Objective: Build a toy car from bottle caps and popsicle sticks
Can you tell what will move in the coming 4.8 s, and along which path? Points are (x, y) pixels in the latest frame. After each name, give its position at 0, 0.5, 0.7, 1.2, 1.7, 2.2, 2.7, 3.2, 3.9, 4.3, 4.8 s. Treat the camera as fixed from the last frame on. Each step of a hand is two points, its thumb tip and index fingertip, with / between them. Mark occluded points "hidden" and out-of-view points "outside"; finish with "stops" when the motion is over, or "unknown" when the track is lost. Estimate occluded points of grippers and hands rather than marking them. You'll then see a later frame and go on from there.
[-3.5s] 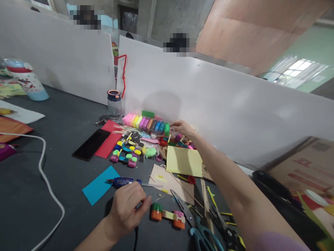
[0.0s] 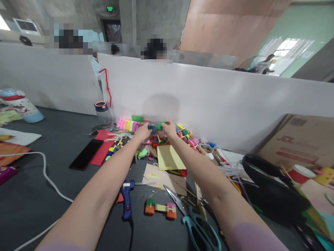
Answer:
small plastic bag of green clay: (160, 127) (173, 130) (179, 150) (189, 229) (191, 238) outside outside outside (189, 238) (188, 241) (189, 245)
left hand: (153, 129)/(151, 126) (168, 125)/(166, 123) (179, 144)/(177, 141) (186, 244)/outside (183, 218)/(176, 226) (190, 248)/(181, 244) outside outside outside outside outside
right hand: (160, 121)/(162, 120) (174, 124)/(171, 122) (181, 146)/(178, 141) (192, 244)/(190, 250) (183, 239)/(179, 230) outside/(175, 234) outside/(185, 247) outside/(184, 235) outside outside outside

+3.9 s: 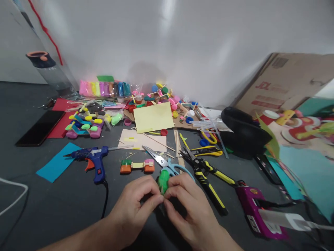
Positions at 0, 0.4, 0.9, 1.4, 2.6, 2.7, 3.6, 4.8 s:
small plastic bag of green clay: (164, 181) (164, 184) (164, 186) (164, 187) (160, 195) (160, 197) (169, 203) (169, 210)
left hand: (162, 194)/(155, 206) (158, 196)/(155, 204) (158, 198)/(154, 211) (159, 197)/(155, 213) (152, 192)/(155, 199) (153, 192)/(155, 198) (164, 201)/(168, 199) (168, 214)/(171, 203)
right hand: (167, 197)/(165, 200) (167, 197)/(164, 203) (166, 196)/(167, 208) (165, 199)/(168, 214) (154, 218)/(156, 178) (157, 205)/(155, 183) (152, 230)/(162, 174) (152, 240)/(162, 173)

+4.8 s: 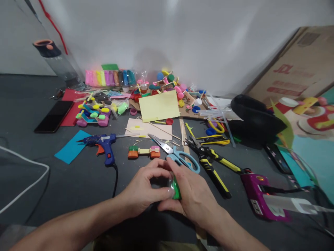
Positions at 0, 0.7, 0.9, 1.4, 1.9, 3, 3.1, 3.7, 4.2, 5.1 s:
small plastic bag of green clay: (175, 189) (180, 190) (178, 195) (176, 192) (176, 185) (177, 195) (176, 195) (175, 189) (171, 191) (181, 182)
small lump of green clay: hidden hidden hidden hidden hidden hidden hidden hidden (165, 187) (150, 177)
left hand: (174, 193)/(177, 184) (178, 197)/(185, 183) (177, 202)/(182, 191) (174, 199)/(180, 188) (172, 191)/(178, 181) (168, 195)/(173, 185) (170, 198)/(172, 185) (169, 191)/(171, 185) (167, 190)/(171, 194) (167, 175)/(169, 174)
right hand: (160, 212)/(169, 156) (158, 217)/(168, 158) (158, 222)/(165, 159) (157, 214)/(165, 157) (162, 200)/(166, 169) (167, 222)/(160, 165) (167, 221)/(159, 165) (166, 199)/(162, 160) (165, 196)/(160, 168) (167, 197)/(168, 162)

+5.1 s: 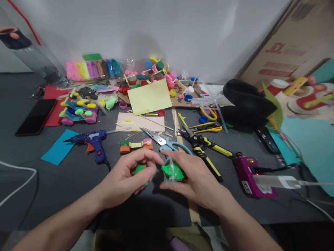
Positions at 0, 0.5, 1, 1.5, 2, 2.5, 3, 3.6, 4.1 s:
small plastic bag of green clay: (173, 172) (165, 175) (177, 166) (169, 171) (165, 176) (161, 176) (164, 172) (169, 185) (168, 185)
small lump of green clay: (140, 170) (146, 173) (128, 160) (141, 170) (143, 174) (143, 169) (143, 170) (146, 172) (146, 172)
left hand: (157, 166)/(159, 165) (159, 172)/(161, 174) (137, 150)/(139, 153) (162, 169)/(157, 170) (162, 178)/(156, 175) (159, 167)/(154, 172) (159, 168)/(151, 176) (162, 170)/(157, 179) (161, 170)/(154, 180)
right hand: (159, 187)/(159, 154) (159, 178)/(155, 157) (161, 175)/(166, 152) (153, 193)/(158, 157) (149, 195)/(154, 158) (147, 191)/(154, 164) (149, 186)/(155, 159) (164, 168)/(167, 178) (164, 164)/(167, 173)

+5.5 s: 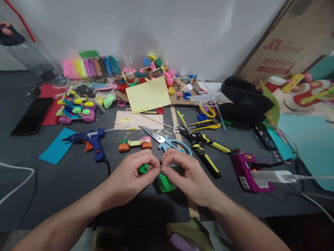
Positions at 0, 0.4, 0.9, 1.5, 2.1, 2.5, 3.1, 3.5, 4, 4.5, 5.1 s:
small plastic bag of green clay: (165, 182) (164, 173) (163, 179) (163, 179) (155, 162) (119, 99) (132, 117) (129, 116) (115, 104) (96, 89) (95, 90)
small lump of green clay: (143, 169) (139, 164) (148, 168) (150, 174) (130, 157) hidden hidden hidden hidden hidden hidden
left hand: (159, 166)/(155, 175) (156, 162)/(153, 170) (165, 168)/(162, 175) (163, 177)/(159, 181) (149, 156)/(143, 165) (102, 77)/(98, 72) (136, 116)/(135, 110) (129, 115)/(127, 109) unknown
right hand: (163, 165)/(165, 173) (170, 156)/(175, 167) (167, 163)/(173, 174) (167, 170)/(168, 176) (188, 145)/(191, 158) (180, 147)/(182, 157) (173, 150)/(175, 160) (173, 152)/(176, 162) (171, 152)/(174, 161) (170, 152)/(174, 162) (152, 238)/(154, 151)

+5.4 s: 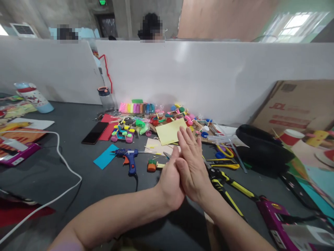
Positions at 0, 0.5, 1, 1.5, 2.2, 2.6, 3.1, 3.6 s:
small lump of green clay: hidden hidden (181, 166) (178, 167) (173, 168) (176, 173) (188, 170) hidden
left hand: (178, 140)/(191, 135) (160, 132)/(177, 124) (161, 132)/(189, 127) (160, 134)/(183, 128) (154, 137)/(180, 124) (159, 146)/(177, 128) (173, 147)/(191, 137) (172, 141)/(191, 138)
right hand: (173, 163)/(176, 135) (163, 174)/(164, 129) (188, 154)/(184, 117) (168, 158)/(175, 120) (178, 165)/(180, 121) (183, 167)/(175, 123) (209, 144)/(200, 117) (183, 161)/(176, 119)

